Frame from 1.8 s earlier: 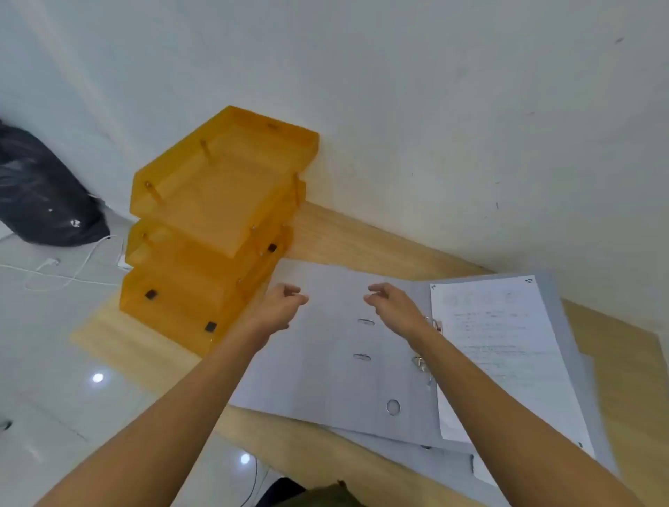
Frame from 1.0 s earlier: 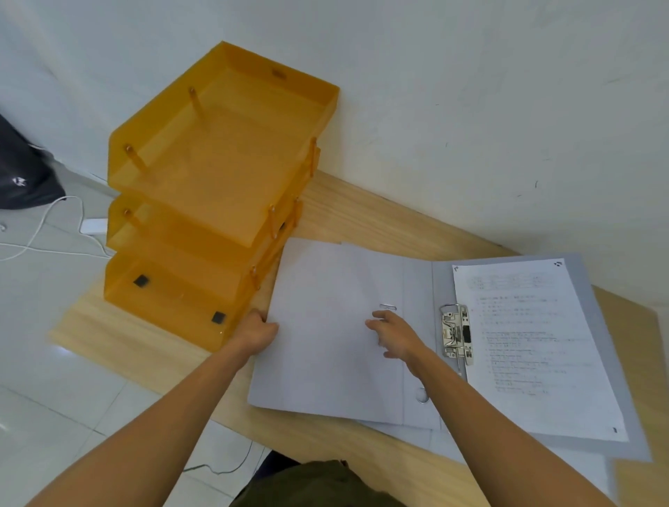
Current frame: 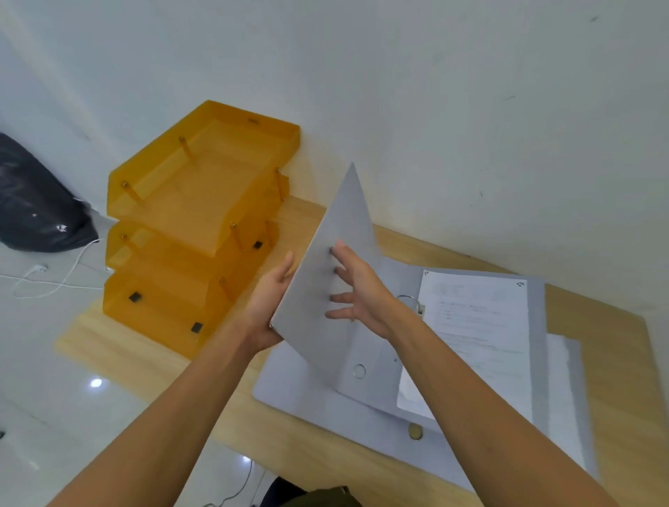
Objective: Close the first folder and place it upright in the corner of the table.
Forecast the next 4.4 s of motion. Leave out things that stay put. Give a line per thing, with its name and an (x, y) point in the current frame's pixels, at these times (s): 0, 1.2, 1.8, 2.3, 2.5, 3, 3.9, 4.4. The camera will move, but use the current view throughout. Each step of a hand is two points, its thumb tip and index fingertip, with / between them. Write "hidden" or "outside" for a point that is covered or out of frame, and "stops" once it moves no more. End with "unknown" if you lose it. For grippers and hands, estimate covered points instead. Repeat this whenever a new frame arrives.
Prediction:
grey lever arch folder: (413, 303) (375, 327) (370, 327) (373, 328) (390, 310) (541, 279) outside outside
left hand: (295, 252)/(332, 264) (331, 332)/(322, 321) (338, 334)/(318, 321) (333, 286)/(364, 313) (382, 283)/(401, 303) (559, 368)/(548, 259) outside outside
right hand: (335, 242)/(330, 252) (435, 357)/(454, 326) (357, 370)/(378, 337) (367, 330)/(389, 313) (375, 310)/(406, 287) (560, 315)/(562, 272) outside outside

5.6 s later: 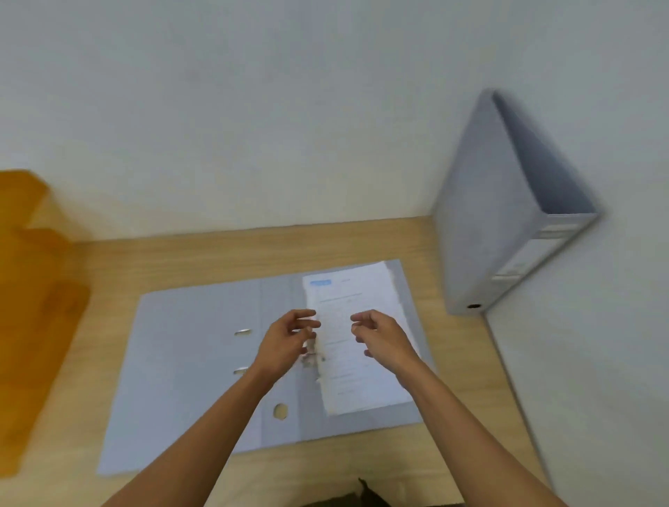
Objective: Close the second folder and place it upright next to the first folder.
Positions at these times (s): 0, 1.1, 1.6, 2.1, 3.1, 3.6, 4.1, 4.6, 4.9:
grey lever arch folder: (284, 376) (246, 343) (200, 331) (254, 332) (319, 332) (319, 328) (333, 288) (405, 255) (430, 260)
left hand: (308, 330)/(316, 316) (96, 360)/(103, 358) unknown
right hand: (354, 328)/(349, 321) (205, 360)/(230, 330) (140, 304)/(153, 301) (260, 308)/(258, 292) (325, 359)/(339, 331) (323, 337)/(337, 320) (342, 275)/(341, 264) (393, 318)/(408, 262) (423, 336)/(429, 297)

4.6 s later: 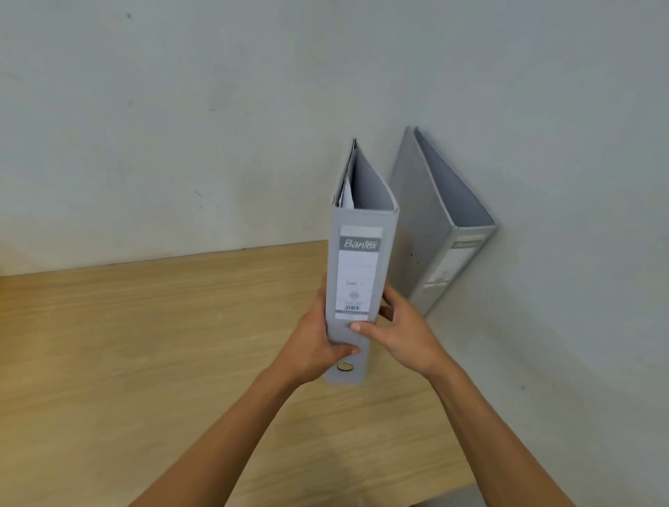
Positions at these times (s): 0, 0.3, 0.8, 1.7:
grey lever arch folder: (359, 267) (380, 272) (399, 243) (400, 231)
left hand: (357, 351)/(339, 279) (372, 354)/(358, 299) (387, 318)/(369, 259) (390, 303)/(370, 250)
right hand: (350, 326)/(362, 274) (379, 342)/(382, 306) (409, 307)/(415, 301) (411, 307)/(414, 290)

